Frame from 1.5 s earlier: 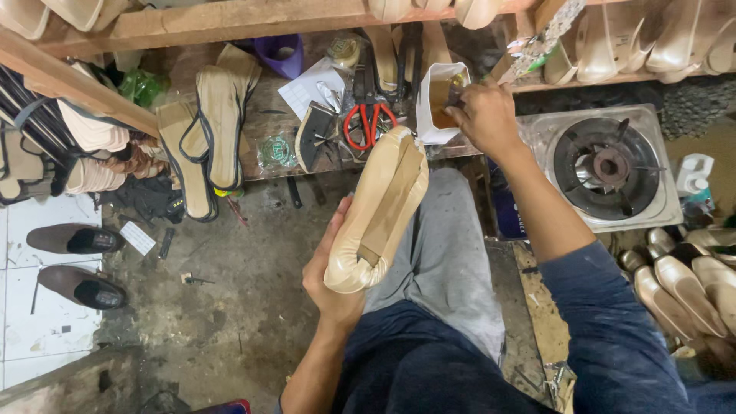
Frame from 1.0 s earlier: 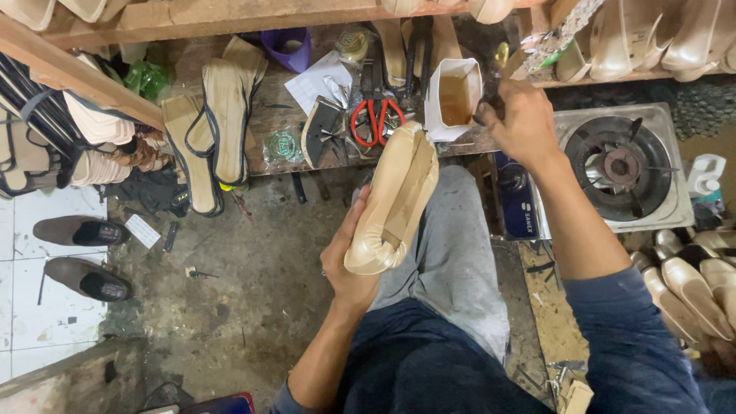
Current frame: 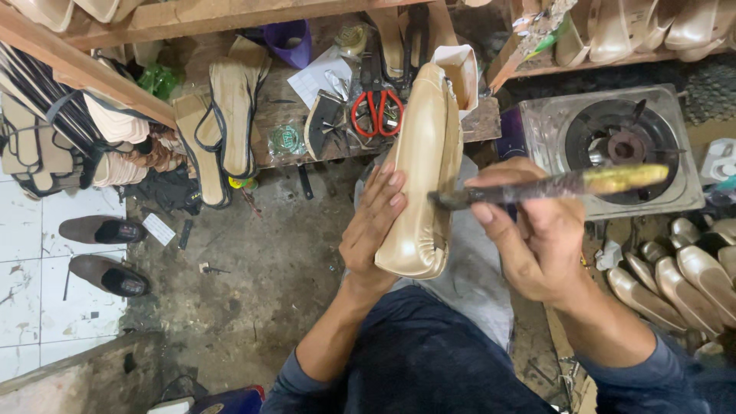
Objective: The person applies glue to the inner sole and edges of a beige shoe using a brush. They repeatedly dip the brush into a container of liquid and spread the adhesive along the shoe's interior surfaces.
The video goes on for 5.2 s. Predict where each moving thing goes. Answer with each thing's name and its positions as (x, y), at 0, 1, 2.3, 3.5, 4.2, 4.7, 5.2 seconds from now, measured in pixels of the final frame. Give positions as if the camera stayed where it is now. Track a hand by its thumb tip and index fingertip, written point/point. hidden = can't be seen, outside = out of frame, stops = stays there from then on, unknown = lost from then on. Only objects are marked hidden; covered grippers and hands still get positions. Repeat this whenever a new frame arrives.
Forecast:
glue brush with yellow-tipped handle: (550, 187) (561, 235) (562, 293) (560, 295) (533, 312) (520, 258) (457, 78)
beige shoe: (422, 175) (421, 178) (441, 210) (436, 228) (423, 231) (412, 223) (398, 227)
left hand: (421, 224)/(404, 196) (421, 221)/(406, 193) (434, 242)/(422, 190) (443, 265)/(435, 196) (435, 259)/(441, 200) (429, 258)/(419, 200) (341, 199)/(388, 177)
right hand: (478, 209)/(477, 189) (476, 231)/(475, 210) (488, 255)/(476, 235) (479, 268)/(472, 235) (474, 275)/(463, 244) (485, 243)/(473, 219) (452, 98)/(465, 94)

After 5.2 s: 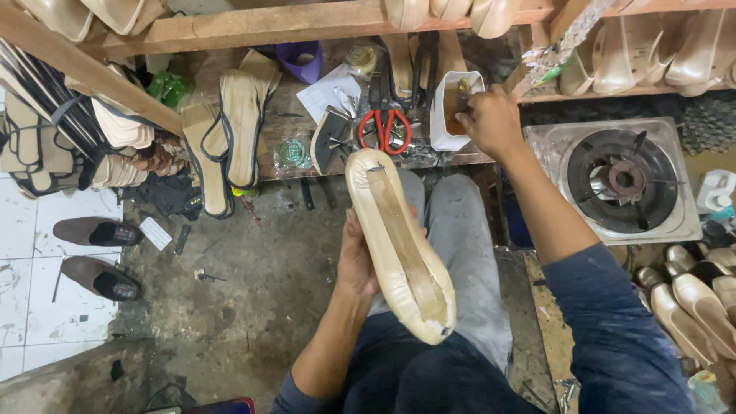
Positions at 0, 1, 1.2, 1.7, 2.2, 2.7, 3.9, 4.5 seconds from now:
glue brush with yellow-tipped handle: (462, 99) (523, 236) (533, 230) (532, 228) (481, 272) (481, 275) (477, 283) (474, 291)
beige shoe: (400, 245) (415, 246) (414, 246) (414, 248) (413, 253) (416, 258) (418, 269) (419, 270)
left hand: (344, 214)/(392, 194) (380, 224)/(392, 191) (386, 229)/(391, 193) (390, 226)/(393, 195) (386, 227)/(395, 196) (387, 222)/(402, 199) (390, 223)/(408, 213) (385, 222)/(409, 225)
right hand: (457, 118)/(469, 115) (456, 207)/(468, 192) (461, 211)/(474, 195) (464, 213)/(475, 195) (455, 246)/(453, 211) (453, 244)/(454, 209) (456, 242)/(451, 218) (456, 249)/(448, 226)

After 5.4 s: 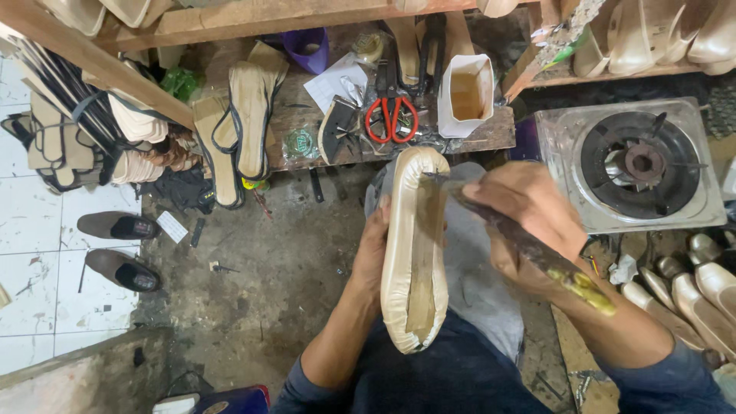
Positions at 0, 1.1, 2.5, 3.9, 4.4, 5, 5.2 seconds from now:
glue brush with yellow-tipped handle: (520, 239) (486, 77) (505, 227) (499, 264) (502, 253) (488, 305) (490, 294)
beige shoe: (415, 250) (396, 239) (422, 243) (421, 240) (424, 239) (426, 230) (431, 228)
left hand: (383, 209)/(428, 201) (358, 214)/(404, 200) (388, 220)/(401, 180) (382, 210)/(406, 177) (382, 214)/(409, 176) (392, 197)/(411, 171) (397, 200)/(411, 169)
right hand: (473, 212)/(466, 183) (479, 104)/(494, 98) (480, 198)/(468, 173) (473, 251)/(457, 215) (472, 239)/(463, 200) (460, 262)/(450, 235) (465, 263)/(453, 230)

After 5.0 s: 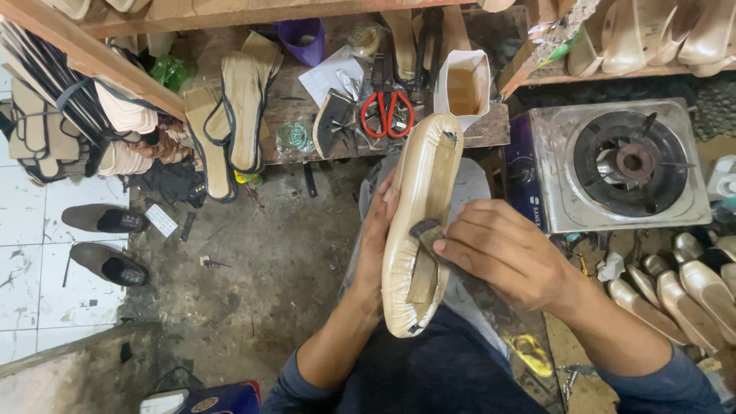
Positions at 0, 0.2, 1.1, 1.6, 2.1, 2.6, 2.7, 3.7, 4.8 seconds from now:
glue brush with yellow-tipped handle: (483, 299) (485, 288) (503, 272) (504, 192) (501, 233) (581, 184) (571, 206) (466, 281) (469, 302)
beige shoe: (421, 225) (425, 224) (437, 218) (432, 219) (416, 209) (423, 205) (427, 202) (427, 209) (421, 219)
left hand: (387, 192)/(407, 166) (393, 195)/(407, 164) (413, 185)/(424, 162) (405, 178)/(444, 174) (385, 179)/(435, 181) (385, 181)/(443, 183) (390, 179)/(448, 180) (397, 187)/(445, 188) (391, 193)/(438, 197)
right hand: (456, 257)/(446, 230) (460, 258)/(449, 224) (466, 267)/(459, 236) (470, 187)/(468, 169) (460, 253)/(454, 237) (536, 207)/(531, 189) (496, 229)/(500, 208) (445, 276)/(443, 244) (446, 321)/(432, 277)

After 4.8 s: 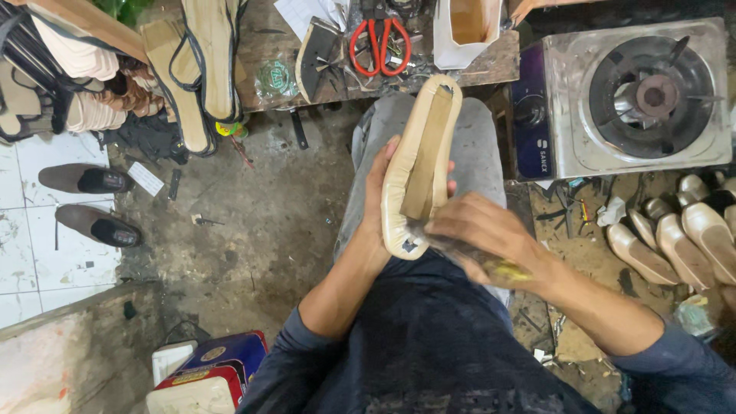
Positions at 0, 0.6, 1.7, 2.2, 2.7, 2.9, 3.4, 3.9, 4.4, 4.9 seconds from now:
glue brush with yellow-tipped handle: (469, 253) (532, 90) (519, 84) (537, 79) (527, 54) (533, 56) (546, 105) (544, 150) (538, 182) outside
beige shoe: (420, 167) (470, 119) outside outside stops
beige shoe: outside outside outside outside outside outside (413, 135) (427, 90) (419, 139) (412, 235)
left hand: (386, 140)/(437, 143) (438, 151)/(402, 95) outside outside unknown
right hand: (446, 273)/(431, 229) (531, 104)/(535, 69) (489, 100)/(509, 47) (501, 93)/(528, 34) (489, 71)/(521, 9) (496, 70)/(536, 9) (551, 106)/(561, 54) (530, 168)/(568, 110) (506, 181)/(560, 131) (492, 11)/(494, 6)

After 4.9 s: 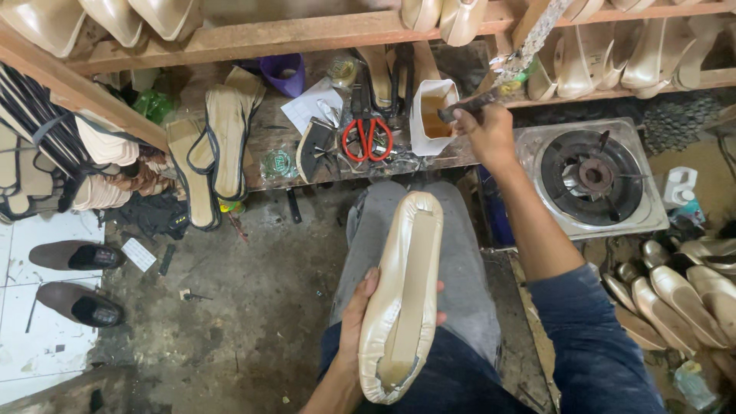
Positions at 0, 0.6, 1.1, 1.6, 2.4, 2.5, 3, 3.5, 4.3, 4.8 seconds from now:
glue brush with yellow-tipped handle: (481, 100) (451, 96) (489, 102) (497, 243) (502, 262) (501, 260) (495, 295) (497, 295) (485, 333) (481, 324)
beige shoe: (401, 297) (390, 286) (397, 266) (403, 260) (402, 260) (404, 260) (401, 254) stops
left hand: (367, 270)/(419, 258) (358, 260)/(405, 247) (365, 244)/(410, 232) (373, 247)/(404, 235) (376, 250)/(393, 229) (376, 251)/(392, 231) (373, 247)/(387, 223) (373, 248)/(388, 224) (370, 246)/(383, 227) (373, 242)/(383, 219)
right hand: (456, 113)/(457, 109) (444, 122)/(457, 116) (468, 126)/(469, 127) (444, 230)/(451, 210) (450, 241)/(448, 222) (450, 239)/(449, 221) (444, 276)/(445, 248) (447, 268)/(445, 245) (433, 294)/(434, 266) (429, 293)/(432, 269)

